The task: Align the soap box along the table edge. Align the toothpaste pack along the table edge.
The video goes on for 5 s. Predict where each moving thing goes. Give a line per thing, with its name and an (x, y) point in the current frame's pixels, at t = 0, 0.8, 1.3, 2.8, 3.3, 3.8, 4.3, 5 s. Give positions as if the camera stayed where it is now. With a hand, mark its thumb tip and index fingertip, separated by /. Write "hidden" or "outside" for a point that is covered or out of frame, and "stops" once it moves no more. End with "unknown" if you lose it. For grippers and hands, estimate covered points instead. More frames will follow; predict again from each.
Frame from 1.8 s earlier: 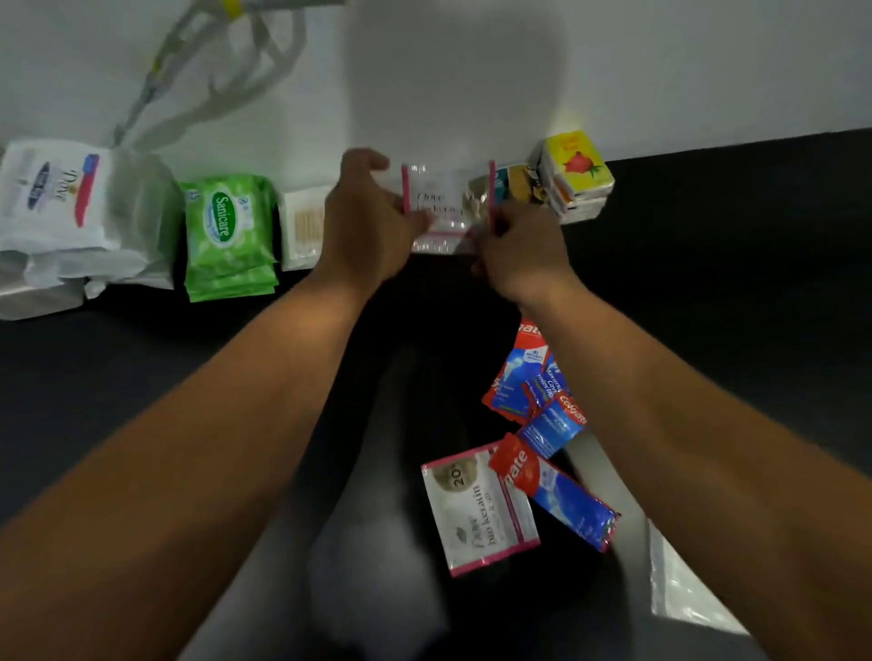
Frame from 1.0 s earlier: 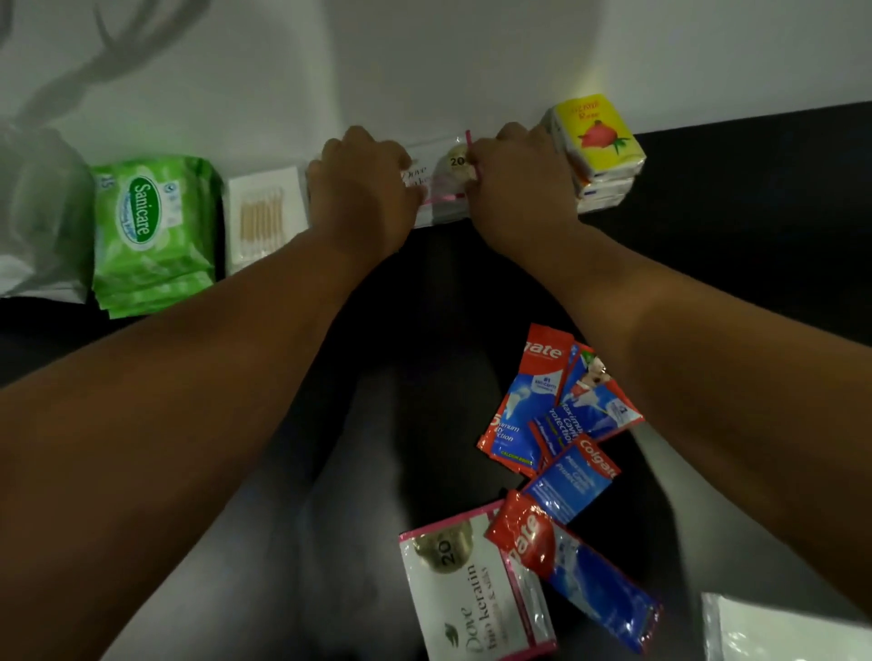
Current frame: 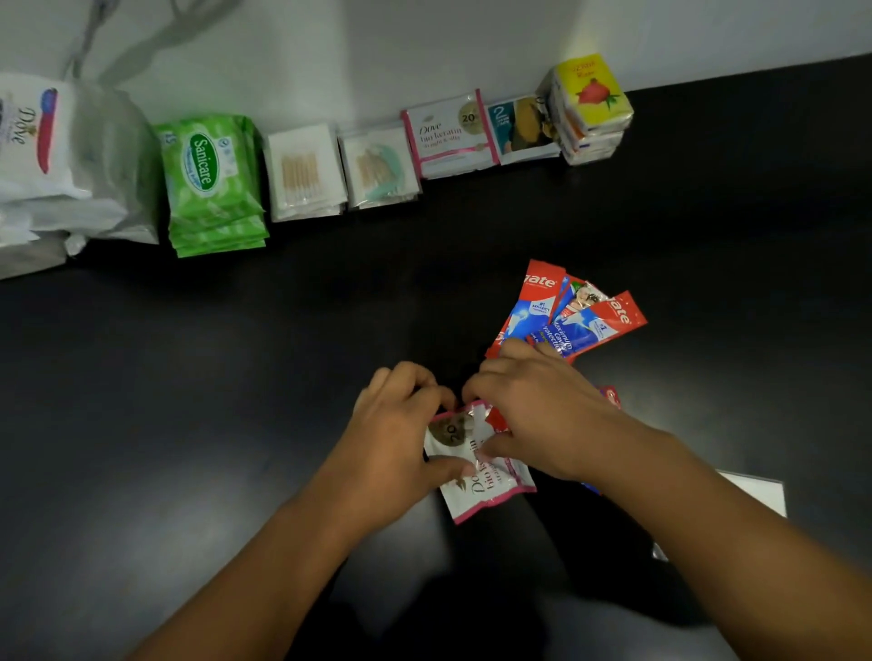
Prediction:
pink and white Dove sachet: (477, 461) (434, 157) (452, 129) stops
white plastic zip pouch: (747, 502) (747, 502) hidden (749, 560) (724, 510) (708, 340) (506, 273) (297, 146)
left hand: (473, 476)/(456, 407) (416, 167)/(376, 137) (437, 120)/(421, 95) (712, 550)/(677, 459) (688, 508)/(666, 421) (634, 361)/(625, 328) (474, 283)/(459, 282) (266, 170)/(263, 152)
right hand: (465, 442)/(451, 387) (471, 165)/(459, 170) (486, 111)/(484, 89) (737, 544)/(724, 453) (696, 486)/(695, 466) (674, 348)/(668, 363) (529, 290)/(516, 299) (344, 169)/(343, 162)

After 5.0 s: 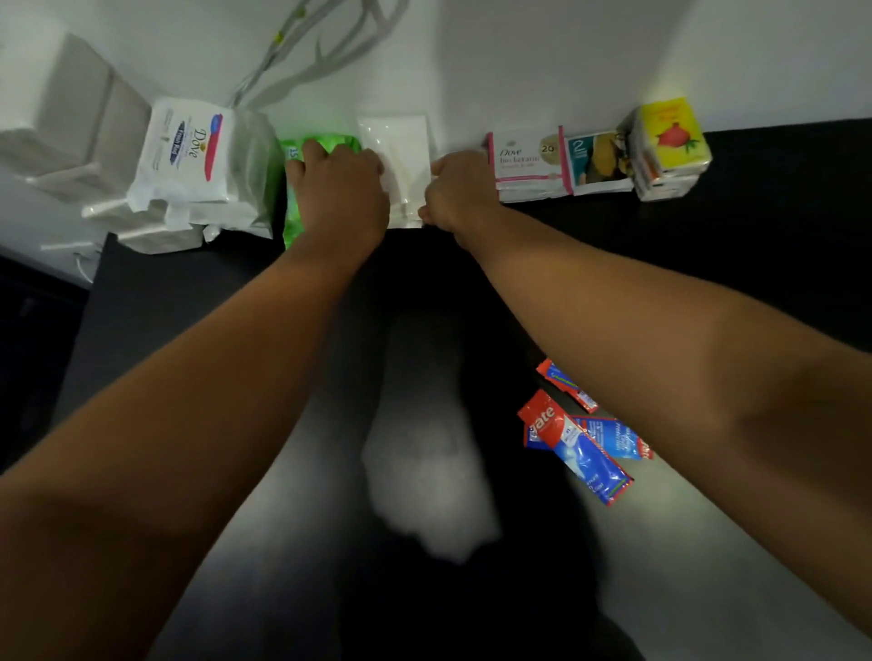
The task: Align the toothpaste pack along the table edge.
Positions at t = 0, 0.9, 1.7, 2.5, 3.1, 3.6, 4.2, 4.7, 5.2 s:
red and blue Colgate sachet: (575, 446) (575, 446) (583, 445) (750, 251) (711, 167) (735, 167) stops
red and blue Colgate sachet: (580, 336) (580, 336) (580, 336) (580, 336) (580, 336) (580, 336) (590, 324) (649, 263) (744, 196)
left hand: (369, 188)/(368, 172) (460, 246)/(452, 225) (576, 416)/(569, 406) (740, 304)/(726, 280) (725, 217)/(701, 196) (725, 219)/(709, 188) (602, 346)/(568, 315) (654, 265)/(645, 254) (734, 255)/(731, 231)
right hand: (433, 191)/(431, 184) (499, 191)/(480, 191) (605, 450)/(590, 422) (757, 253)/(754, 229) (735, 191)/(715, 159) (751, 200)/(754, 156) (625, 331)/(610, 304) (665, 268)/(648, 263) (759, 199)/(756, 187)

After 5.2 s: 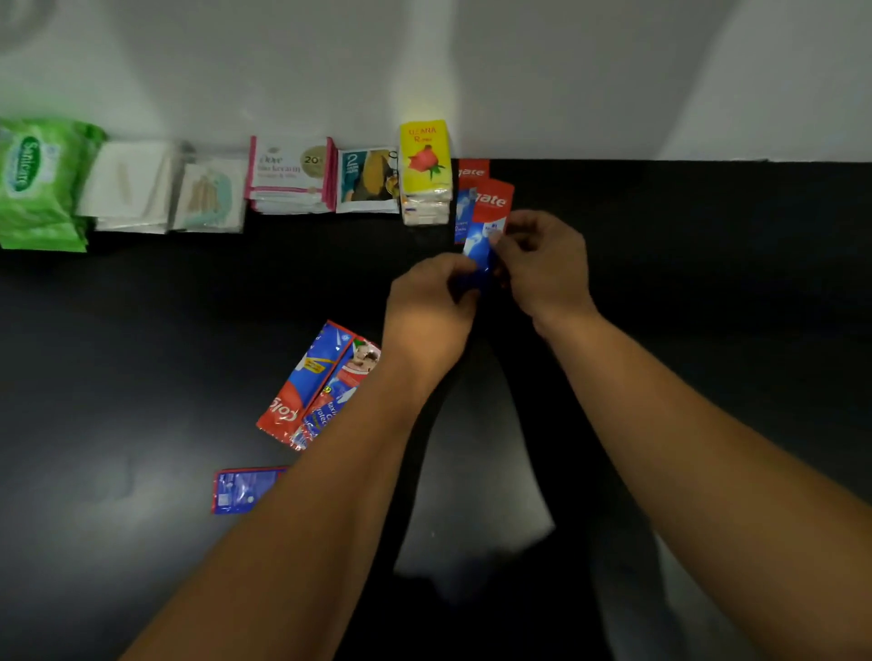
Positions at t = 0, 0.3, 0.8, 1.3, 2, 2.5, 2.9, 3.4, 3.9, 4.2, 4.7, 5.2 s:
red and blue Colgate sachet: (484, 229) (475, 203) (470, 194) stops
red and blue Colgate sachet with yellow mark: (305, 379) (305, 379) (305, 379) (305, 379) (314, 364) (351, 301) (516, 234) (511, 215) (506, 196) stops
red and blue Colgate sachet with white text: (350, 411) (350, 411) (350, 411) (350, 411) (350, 411) (350, 411) (350, 411) (350, 411) (350, 411) (350, 411) (374, 404) (446, 336)
left hand: (469, 291)/(471, 265) (477, 248)/(468, 223) (467, 248)/(455, 231) (434, 232)/(424, 211) (314, 398)/(288, 354) (339, 314)/(336, 317) (501, 286)/(501, 254) (502, 261)/(490, 245) (490, 260)/(477, 236) (381, 294)/(375, 269) (369, 419)/(348, 384) (416, 343)/(425, 340)
right hand: (496, 233)/(500, 220) (492, 207)/(502, 183) (486, 197)/(500, 177) (492, 234)/(500, 216) (328, 367)/(332, 321) (362, 303)/(377, 273) (519, 246)/(512, 246) (525, 254)/(521, 224) (516, 221)/(526, 186) (458, 315)/(466, 282) (392, 386)/(402, 361) (471, 310)/(502, 258)

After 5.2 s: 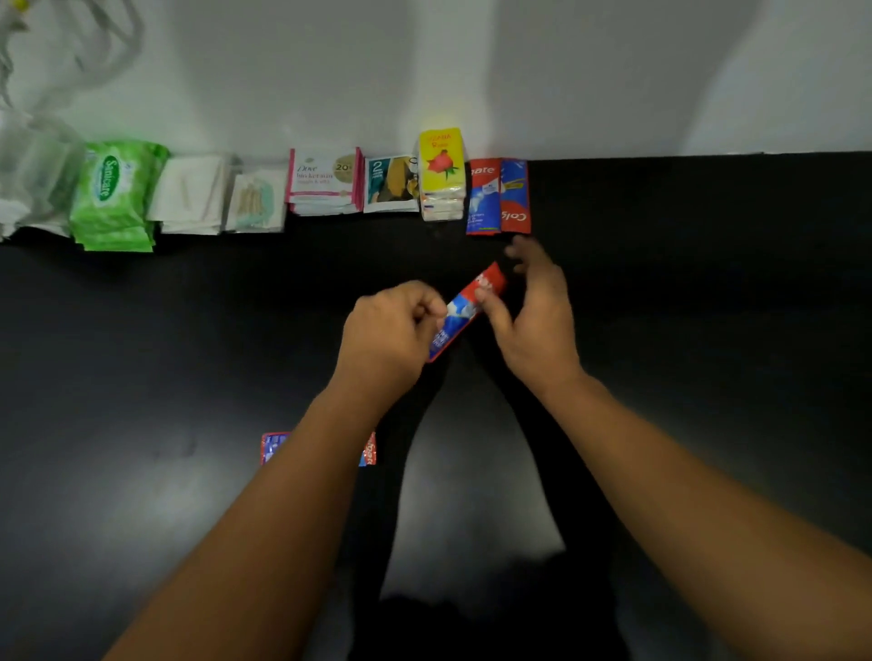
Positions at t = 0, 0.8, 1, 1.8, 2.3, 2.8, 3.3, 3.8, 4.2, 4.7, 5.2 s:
red and blue Colgate sachet with white text: (461, 312) (516, 179) (511, 186) stops
red and blue Colgate sachet with green corner: (382, 344) (382, 344) (382, 344) (382, 344) (356, 374) (366, 344) (425, 244) (496, 178) (486, 194) (482, 192) (478, 190)
left hand: (434, 320)/(442, 316) (519, 203)/(497, 177) (517, 209)/(492, 184) (371, 321)/(380, 304) (367, 384)/(354, 349) (360, 361)/(357, 365) (422, 225)/(432, 253) (493, 200)/(493, 208) (478, 223)/(485, 223) (472, 220)/(473, 224) (378, 293)/(380, 281)
right hand: (483, 292)/(510, 245) (526, 211)/(528, 182) (520, 215)/(523, 186) (448, 320)/(455, 293) (381, 364)/(391, 324) (391, 345)/(402, 302) (453, 264)/(449, 263) (505, 216)/(507, 213) (516, 209)/(523, 188) (491, 231)/(493, 202) (434, 318)/(436, 293)

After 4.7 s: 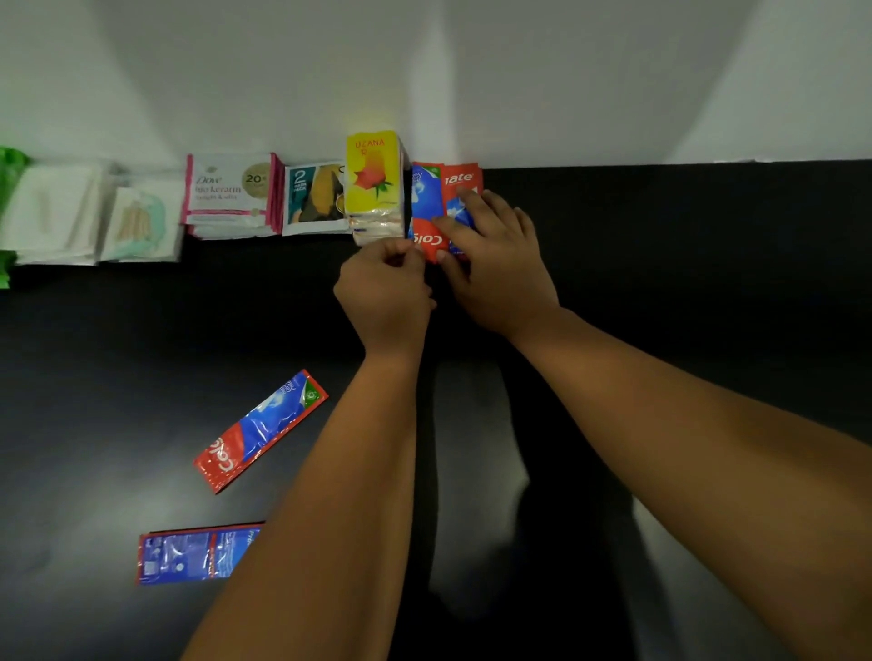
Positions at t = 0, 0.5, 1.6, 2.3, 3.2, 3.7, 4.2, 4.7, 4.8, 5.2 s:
red and blue Colgate sachet with green corner: (262, 429) (262, 429) (307, 343) (466, 186) (462, 207) (463, 204) (465, 215) stops
red and blue Colgate sachet with blue back: (208, 553) (208, 553) (208, 553) (208, 553) (208, 553) (208, 553) (208, 553) (176, 593) (173, 587) (235, 506)
left hand: (415, 246)/(418, 251) (290, 348)/(294, 331) (253, 334)/(245, 317) (444, 245)/(430, 225) (460, 243)/(454, 212) (454, 237)/(449, 213) (252, 454)/(263, 428) (177, 569)/(186, 529) (177, 565)/(178, 549) (246, 505)/(227, 515)
right hand: (441, 258)/(444, 221) (364, 379)/(367, 345) (324, 378)/(321, 366) (468, 229)/(476, 212) (483, 241)/(481, 210) (481, 244)/(478, 208) (334, 464)/(338, 419) (268, 547)/(265, 518) (275, 531)/(279, 506) (296, 442)/(278, 468)

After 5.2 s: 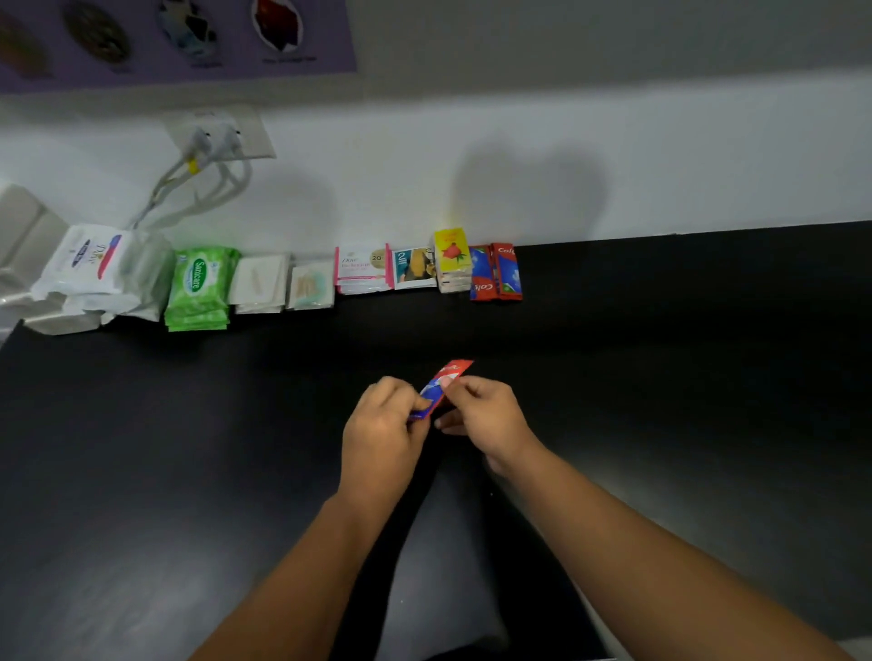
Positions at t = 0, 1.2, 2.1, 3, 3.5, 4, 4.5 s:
red and blue Colgate sachet with green corner: (507, 271) (507, 271) (509, 272) (560, 364) (564, 350) (577, 282) (581, 264)
red and blue Colgate sachet with blue back: (439, 387) (489, 270) (492, 271) (539, 356) (544, 344) (559, 280) (562, 262)
left hand: (421, 413)/(417, 413) (482, 285)/(473, 284) (486, 289)/(476, 283) (553, 390)/(507, 339) (548, 383)/(529, 333) (568, 312)/(547, 276) (571, 289)/(545, 257)
right hand: (444, 379)/(433, 396) (510, 287)/(514, 266) (504, 292)/(508, 265) (551, 391)/(563, 353) (559, 390)/(563, 355) (575, 314)/(576, 282) (578, 296)/(579, 264)

